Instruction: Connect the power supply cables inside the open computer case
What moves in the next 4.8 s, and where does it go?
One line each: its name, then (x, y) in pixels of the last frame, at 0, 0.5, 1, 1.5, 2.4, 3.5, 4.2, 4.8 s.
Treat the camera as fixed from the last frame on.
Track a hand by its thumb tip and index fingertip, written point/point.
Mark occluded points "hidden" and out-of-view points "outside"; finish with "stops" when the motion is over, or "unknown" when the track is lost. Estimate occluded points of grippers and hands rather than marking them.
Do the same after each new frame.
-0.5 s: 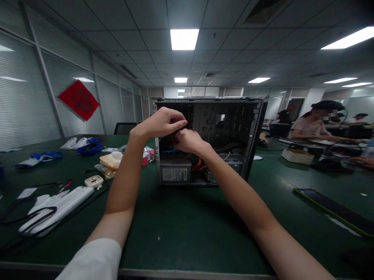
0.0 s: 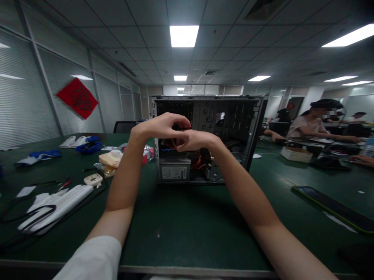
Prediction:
multicolored power cable bundle with white connector: (195, 155) (195, 142) (193, 143) (191, 143) (193, 136) (194, 138) (194, 137) (189, 131)
left hand: (189, 138)/(190, 129) (192, 146)/(198, 130) (187, 149)/(195, 133) (188, 143)/(191, 133) (192, 144)/(199, 129) (188, 141)/(204, 131) (187, 136)/(205, 129) (183, 124)/(194, 110)
right hand: (178, 150)/(181, 150) (205, 153)/(200, 154) (197, 150)/(198, 154) (195, 154)/(190, 154) (196, 140)/(194, 136) (197, 139)/(195, 136) (197, 136)/(196, 134) (185, 128)/(189, 133)

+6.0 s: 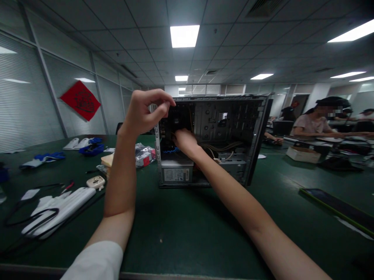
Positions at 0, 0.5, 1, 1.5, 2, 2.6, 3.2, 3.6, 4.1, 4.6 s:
multicolored power cable bundle with white connector: (197, 165) (196, 162) (196, 159) (195, 155) (193, 151) (199, 150) (205, 137) (206, 135) (203, 133) (209, 134)
left hand: (167, 106)/(174, 109) (182, 118)/(188, 120) (186, 123)/(191, 126) (179, 143)/(187, 138) (179, 149)/(182, 149) (210, 139)/(197, 138) (201, 138)/(209, 121) (203, 136)/(206, 139) (199, 128)/(199, 132) (203, 133)/(200, 137)

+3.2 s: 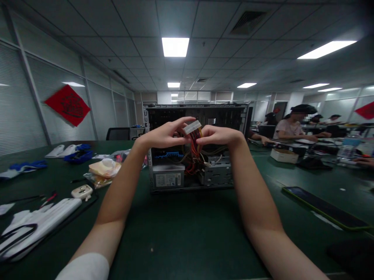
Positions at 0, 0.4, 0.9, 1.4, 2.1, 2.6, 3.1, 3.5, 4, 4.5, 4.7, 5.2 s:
multicolored power cable bundle with white connector: (195, 142) (195, 140) (193, 139) (198, 139) (203, 137) (203, 137) (203, 139) (204, 140) (203, 139) (202, 141) stops
left hand: (191, 143)/(198, 127) (193, 142)/(195, 144) (189, 134)/(189, 138) (193, 138)/(190, 142) (203, 137)/(201, 137) (202, 139)/(199, 139) (201, 139)/(200, 140) (206, 141)/(205, 141) (204, 137)/(201, 138) (204, 137)/(201, 142) (206, 140)/(202, 139) (200, 140)/(199, 139)
right hand: (195, 146)/(196, 152) (195, 144)/(196, 150) (192, 142)/(197, 151) (199, 147)/(202, 154) (203, 144)/(206, 152) (202, 145)/(205, 153) (205, 145)/(207, 152) (205, 146)/(207, 153) (205, 146)/(208, 152) (203, 148)/(206, 155) stops

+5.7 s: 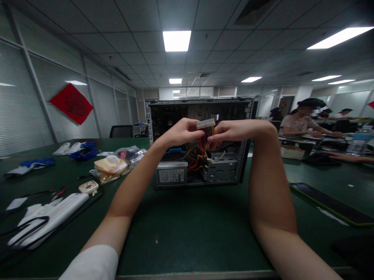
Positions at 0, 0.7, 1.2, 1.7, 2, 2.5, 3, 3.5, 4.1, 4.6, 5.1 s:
multicolored power cable bundle with white connector: (206, 138) (205, 136) (206, 136) (205, 137) (205, 137) (205, 139) (205, 140) (205, 139) (202, 138) (199, 141) (200, 142)
left hand: (205, 136)/(205, 136) (204, 134)/(205, 135) (211, 135)/(208, 133) (207, 135)/(205, 132) (202, 133)/(198, 133) (208, 137)/(208, 136) (209, 139)/(208, 138) (211, 136)/(204, 136) (207, 133)/(200, 137) stops

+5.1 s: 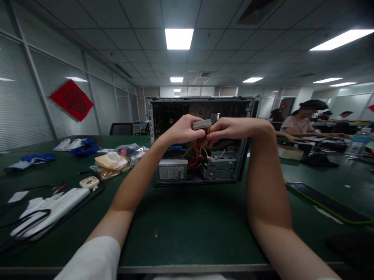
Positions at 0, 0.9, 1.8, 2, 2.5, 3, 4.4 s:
left hand: (204, 134)/(199, 136) (204, 136)/(202, 138) (211, 141)/(204, 141) (211, 141)/(205, 141) (212, 140)/(200, 141) (208, 141)/(201, 142) (207, 139)/(198, 139)
right hand: (206, 142)/(209, 149) (206, 143)/(208, 149) (212, 147)/(212, 151) (211, 147)/(210, 150) (206, 146)/(217, 147) (210, 146)/(206, 149) (208, 145)/(207, 147)

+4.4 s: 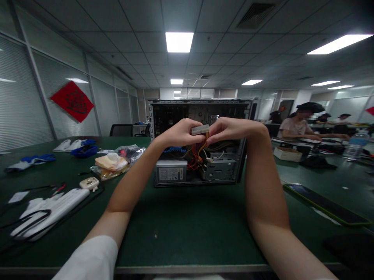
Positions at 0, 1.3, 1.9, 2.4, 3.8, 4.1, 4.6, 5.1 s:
multicolored power cable bundle with white connector: (200, 144) (194, 163) (192, 164) hidden (191, 151) (192, 152) (193, 154) (195, 133)
right hand: (207, 146)/(207, 148) (171, 141)/(174, 142) (172, 140)/(174, 139) (168, 139)/(169, 139) (185, 135)/(190, 142) (184, 144)/(188, 149) (190, 152)/(191, 153) (201, 142)/(195, 144)

